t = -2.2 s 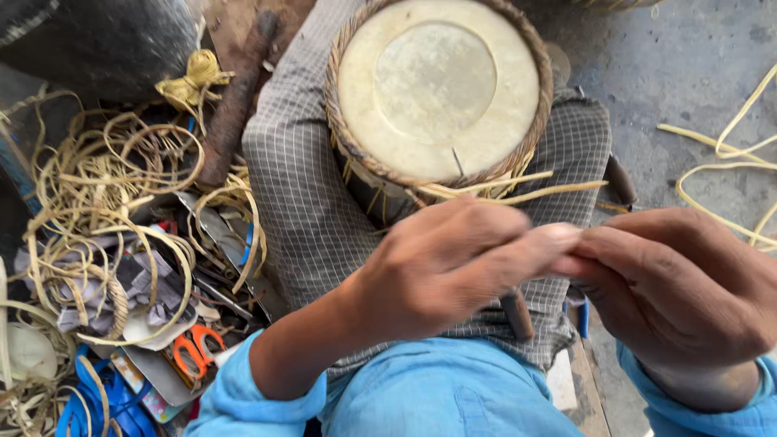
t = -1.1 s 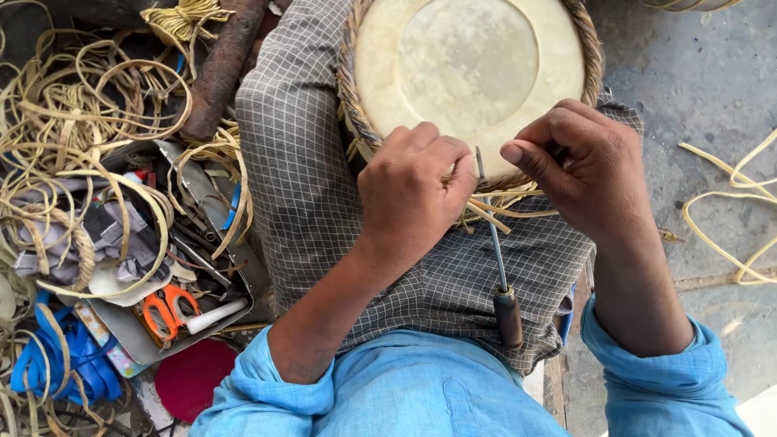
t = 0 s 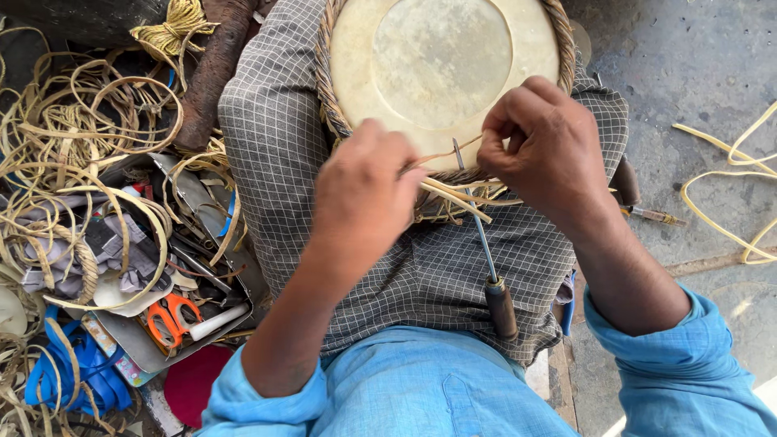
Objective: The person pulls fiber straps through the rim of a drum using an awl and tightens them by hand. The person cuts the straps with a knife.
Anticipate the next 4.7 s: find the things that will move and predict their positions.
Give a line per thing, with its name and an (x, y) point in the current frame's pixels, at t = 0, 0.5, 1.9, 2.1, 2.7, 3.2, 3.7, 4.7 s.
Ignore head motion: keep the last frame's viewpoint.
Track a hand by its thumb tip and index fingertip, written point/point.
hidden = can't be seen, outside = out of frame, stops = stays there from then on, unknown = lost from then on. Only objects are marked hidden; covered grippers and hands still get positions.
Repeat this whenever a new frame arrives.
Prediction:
drum with braided rim: (444, 73) (444, 73) (444, 73) (444, 73) (434, 76) (438, 81) (449, 99) (445, 99)
wooden-handled awl: (495, 282) (496, 277) (560, 283) stops
small grey-purple cloth: hidden hidden (480, 289) (440, 234) (420, 252) (437, 284) (517, 251) (518, 210)
thin brown fiber strap: (444, 153) (446, 132) (415, 194) (446, 204) (456, 223) (458, 208) (515, 240) (461, 202)
left hand: (424, 172)/(412, 159) (427, 142)/(429, 138) (406, 196)/(404, 180) (405, 217)/(423, 203) (388, 142)/(401, 113) (415, 188)/(428, 167) (429, 206)/(451, 199) (436, 198)/(443, 181)
right hand: (493, 138)/(495, 137) (495, 299)/(485, 287) (478, 288)/(472, 277) (433, 226)/(424, 211) (431, 231)/(419, 238) (459, 229)/(444, 207) (496, 248)/(503, 235) (485, 213)/(498, 196)

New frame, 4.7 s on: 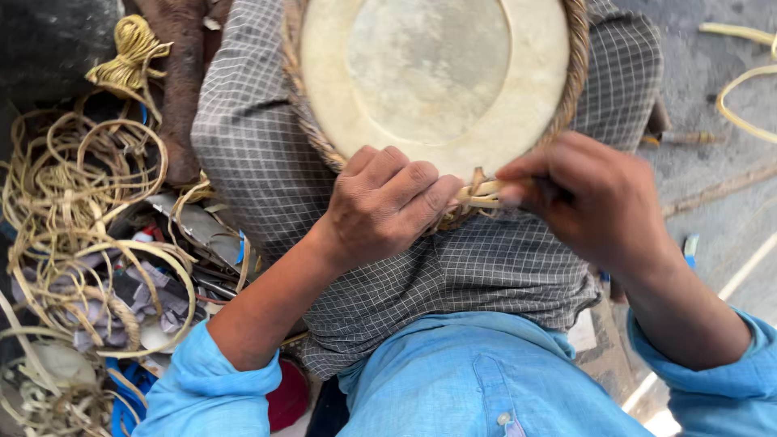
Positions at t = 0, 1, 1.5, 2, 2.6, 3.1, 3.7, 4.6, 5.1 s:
drum with braided rim: (433, 75) (447, 70) (439, 63) (448, 41) (450, 69) (449, 24) (423, 65) (445, 65) (450, 40)
long dark knife: hidden hidden hidden (639, 137) (639, 137) (639, 137) outside (654, 67) (626, 85)
small grey-purple cloth: (549, 194) (526, 226) (598, 275) (657, 269) (630, 246) (643, 234) stops
round grey stone disc: hidden hidden hidden hidden hidden outside outside (697, 17) (679, 61)
thin brown fiber strap: (481, 182) (610, 298) (541, 222) (538, 233) stops
left hand: (448, 199)/(451, 180) (462, 208)/(456, 179) (458, 211)/(468, 186) (466, 169)/(445, 149) (431, 169)/(397, 163) (424, 123)/(397, 135) (394, 160)/(387, 168) (423, 138)/(400, 152) (435, 129)/(409, 139)
right hand: (510, 204)/(521, 179) (533, 285)/(544, 262) (591, 276)/(583, 274) (689, 243)/(681, 244) (649, 249)/(665, 246) (681, 146)/(690, 123) (605, 12)/outside (674, 73)/(683, 84) (656, 86)/(661, 83)

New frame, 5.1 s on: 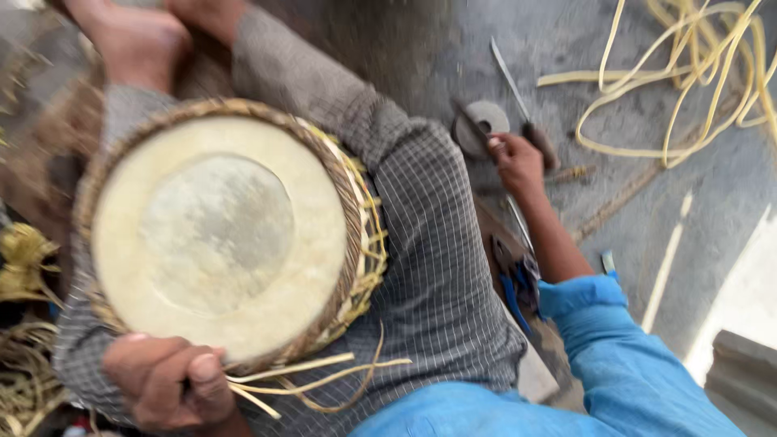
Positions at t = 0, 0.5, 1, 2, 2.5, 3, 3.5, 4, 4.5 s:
drum with braided rim: (228, 237) (226, 240) (218, 223) (230, 230) (221, 250) (232, 248) (223, 252) stops
long dark knife: (478, 130) (486, 97) (493, 160) (509, 109) (501, 158) (463, 170) (378, 195) (251, 258) (247, 257)
pale fiber strap: (297, 367) (297, 367) (297, 367) (297, 367) (297, 367) (297, 367) (301, 329) (292, 299) (298, 366)
left hand: (214, 351)/(211, 351) (205, 345)/(211, 349) (204, 355)/(209, 352) (201, 371)/(204, 367) (170, 412)/(191, 390) (191, 428)/(179, 393) (329, 352)/(337, 329) (324, 314)/(337, 310) (305, 380)/(310, 375)
right hand: (494, 131)/(498, 126) (495, 108)/(504, 108) (511, 182)/(517, 183) (510, 123)/(524, 128) (498, 173)/(490, 156) (475, 106)/(488, 107) (394, 311)/(393, 288) (294, 363)/(276, 333) (281, 363)/(265, 332)

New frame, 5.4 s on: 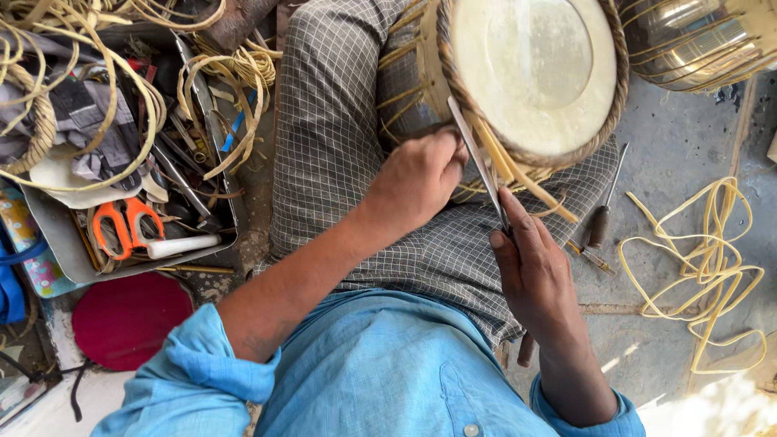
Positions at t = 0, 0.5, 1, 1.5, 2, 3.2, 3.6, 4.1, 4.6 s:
long dark knife: (481, 168) (469, 169) (470, 175) (462, 169) (463, 145) (449, 162) (435, 110) (430, 89) (418, 99)
left hand: (461, 150)/(457, 150) (458, 163)/(444, 165) (454, 152)/(441, 154) (454, 154)/(441, 162) (468, 156)/(454, 163) (455, 154)/(444, 160) stops
right hand: (496, 234)/(507, 190) (488, 224)/(498, 199) (489, 235)/(502, 212) (483, 227)/(488, 200) (477, 210)/(488, 179) (467, 222)/(484, 225) (451, 181)/(463, 175) (443, 170)/(458, 164) (436, 176)/(445, 174)

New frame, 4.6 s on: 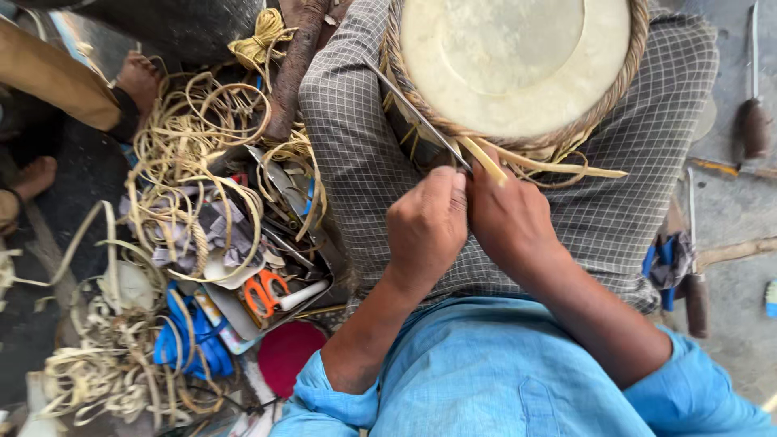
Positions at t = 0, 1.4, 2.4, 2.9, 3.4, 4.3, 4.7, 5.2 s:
long dark knife: (421, 119) (433, 134) (431, 115) (696, 97) (550, 95) (549, 102) (579, 101) (534, 36)
pale fiber strap: (455, 158) (454, 148) (336, 175) (296, 184) hidden hidden hidden (307, 236)
long pale fiber strap: (565, 169) (565, 169) (565, 169) (565, 169) (527, 171) (515, 189) (546, 195) (507, 210)
left hand: (459, 171)/(454, 177) (453, 173)/(452, 181) (457, 190)/(461, 194) (316, 203)/(294, 179) (432, 171)/(428, 170) (540, 204)/(487, 182) (531, 183)/(518, 180) (515, 193)/(508, 193)
right hand: (471, 178)/(482, 170) (475, 192)/(488, 190) (465, 163)/(484, 158) (603, 171)/(636, 156) (540, 181)/(566, 160) (543, 210)/(560, 191) (550, 185)/(581, 167) (543, 136)/(563, 95)

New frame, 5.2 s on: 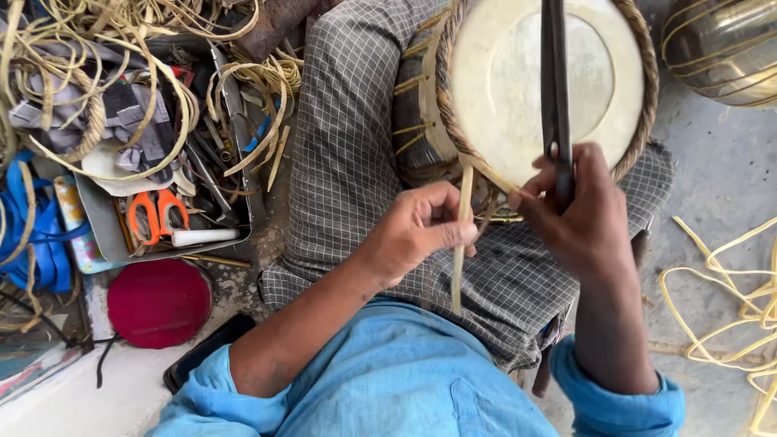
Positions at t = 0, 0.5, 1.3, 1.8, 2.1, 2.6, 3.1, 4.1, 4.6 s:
long dark knife: (556, 103) (497, 192) (484, 145) (482, 142) (477, 148) (478, 157) (484, 136) (467, 160) (675, 160)
long pale fiber strap: (461, 237) (455, 249) (405, 262) (402, 270) (400, 260) (406, 261) (415, 266) (389, 255) (279, 200)
left hand: (477, 225)/(469, 223) (457, 194)/(453, 161) (468, 161)/(459, 162) (469, 171)/(462, 174) (462, 156)/(455, 167) (457, 157)/(460, 167) (464, 161)/(464, 167) (440, 172)/(451, 179) (274, 123)/(275, 114)
right hand: (517, 191)/(549, 166) (512, 257)/(520, 230) (494, 207)/(510, 198) (492, 208)/(508, 201) (490, 211)/(507, 195) (485, 202)/(508, 189) (493, 194)/(512, 186) (471, 211)/(486, 210) (589, 240)/(608, 235)

